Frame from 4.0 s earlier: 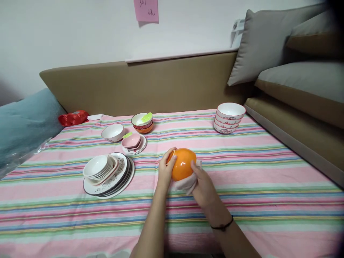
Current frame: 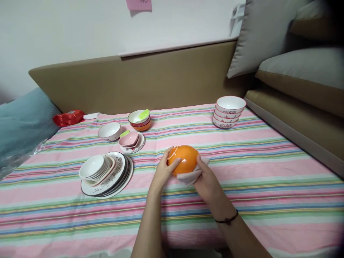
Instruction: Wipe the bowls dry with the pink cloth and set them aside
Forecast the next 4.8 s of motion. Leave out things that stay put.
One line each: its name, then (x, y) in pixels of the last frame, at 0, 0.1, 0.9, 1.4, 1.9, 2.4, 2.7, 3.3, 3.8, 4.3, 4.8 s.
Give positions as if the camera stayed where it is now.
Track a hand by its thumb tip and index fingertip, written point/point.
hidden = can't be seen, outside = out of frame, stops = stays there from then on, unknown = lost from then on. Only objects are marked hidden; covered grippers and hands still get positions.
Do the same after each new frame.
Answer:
orange bowl with white inside: (183, 160) (186, 159) (185, 159) (176, 164) (172, 158) (181, 158) (171, 159) (181, 153) (176, 162) (173, 161) (181, 161)
pale pink cloth: (191, 176) (195, 172) (195, 173) (181, 183) (180, 167) (194, 171) (176, 169) (193, 167) (179, 182) (181, 167) (192, 176)
left hand: (179, 157)/(175, 147) (181, 157)/(175, 146) (172, 152)/(174, 143) (170, 150)/(175, 149) (157, 147)/(169, 147) (169, 150)/(172, 143) (156, 147)/(168, 149) (161, 146)/(170, 142) (169, 151)/(172, 146) (158, 147)/(170, 148) (175, 158)/(174, 147)
right hand: (194, 155)/(185, 153) (195, 154)/(190, 151) (191, 158)/(187, 154) (177, 166)/(170, 166) (175, 182)/(164, 172) (190, 156)/(185, 154) (169, 186)/(159, 175) (181, 167)/(176, 163) (184, 158)/(175, 160) (172, 185)/(162, 172) (191, 157)/(182, 154)

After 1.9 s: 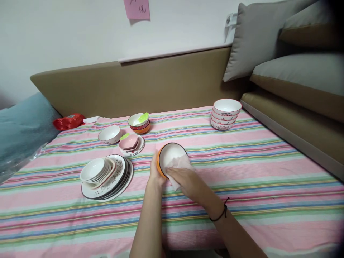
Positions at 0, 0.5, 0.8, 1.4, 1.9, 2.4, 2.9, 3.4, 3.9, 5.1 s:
orange bowl with white inside: (171, 160) (180, 160) (171, 161) (180, 155) (176, 164) (173, 163) (181, 163) (171, 165) (180, 153) (179, 167)
pale pink cloth: (180, 168) (193, 172) (176, 171) (192, 168) (178, 183) (180, 169) (191, 177) (175, 176) (187, 162) (186, 184)
left hand: (157, 150)/(169, 150) (169, 152)/(171, 145) (156, 150)/(167, 151) (160, 149)/(170, 145) (169, 153)/(172, 148) (158, 150)/(170, 150) (175, 160)/(174, 149) (160, 152)/(167, 153) (159, 151)/(169, 150) (175, 158)/(178, 151)
right hand: (175, 184)/(164, 174) (189, 157)/(184, 156) (169, 187)/(159, 176) (180, 169)/(176, 165) (183, 160)/(174, 162) (172, 186)/(162, 174) (190, 158)/(181, 155) (167, 176)/(160, 172) (176, 175)/(169, 165) (188, 159)/(180, 159)

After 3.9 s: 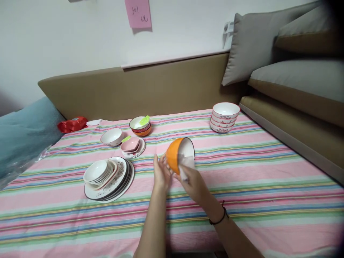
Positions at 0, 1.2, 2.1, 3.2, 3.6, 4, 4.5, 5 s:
orange bowl with white inside: (180, 155) (178, 169) (170, 163) (167, 174) (181, 158) (173, 172) (174, 162) (175, 169)
pale pink cloth: (186, 164) (186, 185) (176, 172) (177, 193) (195, 168) (177, 185) (180, 171) (186, 185)
left hand: (159, 154)/(169, 152) (175, 160)/(178, 153) (157, 158)/(162, 154) (155, 162)/(159, 159) (157, 161)/(167, 159) (166, 161)/(168, 159) (159, 157)/(170, 158) (164, 161)/(166, 154)
right hand: (176, 177)/(169, 166) (187, 161)/(180, 161) (175, 188)/(165, 171) (176, 174)/(165, 170) (183, 173)/(179, 163) (170, 177)/(164, 176) (171, 188)/(163, 176) (192, 158)/(178, 160)

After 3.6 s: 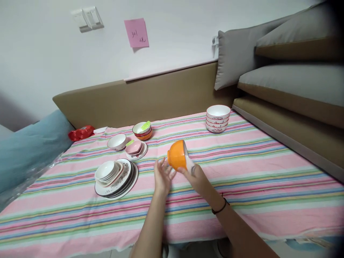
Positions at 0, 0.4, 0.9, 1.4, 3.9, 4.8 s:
orange bowl with white inside: (177, 155) (172, 169) (172, 159) (173, 165) hidden (173, 166)
pale pink cloth: (190, 163) (175, 179) (177, 166) (183, 178) (175, 181) (172, 177)
left hand: (157, 159)/(166, 158) (165, 159)/(168, 157) (159, 156)/(169, 156) (163, 158)/(165, 152) unknown
right hand: (179, 167)/(176, 159) (168, 172)/(164, 172) (170, 181)/(163, 172) (188, 154)/(175, 157) (177, 166)/(175, 167) (167, 171)/(162, 169)

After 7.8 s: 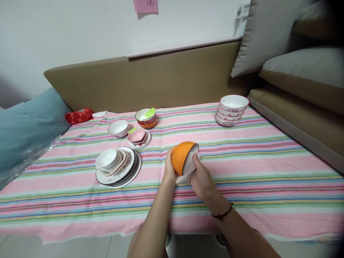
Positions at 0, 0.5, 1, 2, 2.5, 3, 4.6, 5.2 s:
orange bowl with white inside: (184, 158) (194, 150) (176, 156) (180, 160) (179, 158) (180, 159) (176, 158) (177, 158)
pale pink cloth: (188, 166) (205, 161) (178, 170) (183, 170) (189, 171) (188, 173) (178, 169) (180, 167)
left hand: (172, 147)/(179, 148) (181, 148)/(178, 140) (160, 146)/(168, 143) (165, 149)/(173, 150) unknown
right hand: (193, 151)/(184, 151) (197, 153)/(194, 150) (171, 173)/(166, 161) (168, 179)/(166, 173) (180, 168)/(178, 162) (180, 163)/(176, 160) (170, 174)/(165, 160) (174, 180)/(164, 166)

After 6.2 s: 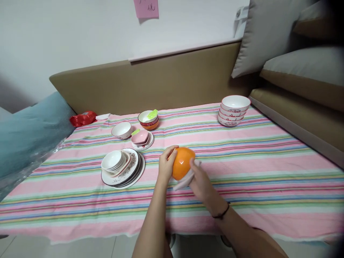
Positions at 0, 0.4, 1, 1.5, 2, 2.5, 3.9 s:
orange bowl with white inside: (183, 163) (181, 156) (189, 153) (185, 162) (178, 160) (188, 156) (190, 158)
pale pink cloth: (187, 178) (187, 163) (204, 161) (191, 176) (183, 168) (200, 162) (202, 167)
left hand: (177, 151)/(180, 148) (163, 148)/(175, 149) (170, 149)/(175, 144) (179, 151)/(182, 147) (165, 146)/(175, 151) (176, 148)/(180, 144) (180, 153)/(181, 144)
right hand: (188, 157)/(180, 158) (176, 179)/(170, 168) (193, 160)/(187, 154) (192, 155)/(184, 154) (174, 182)/(165, 168) (191, 155)/(187, 151) (196, 152)/(189, 151)

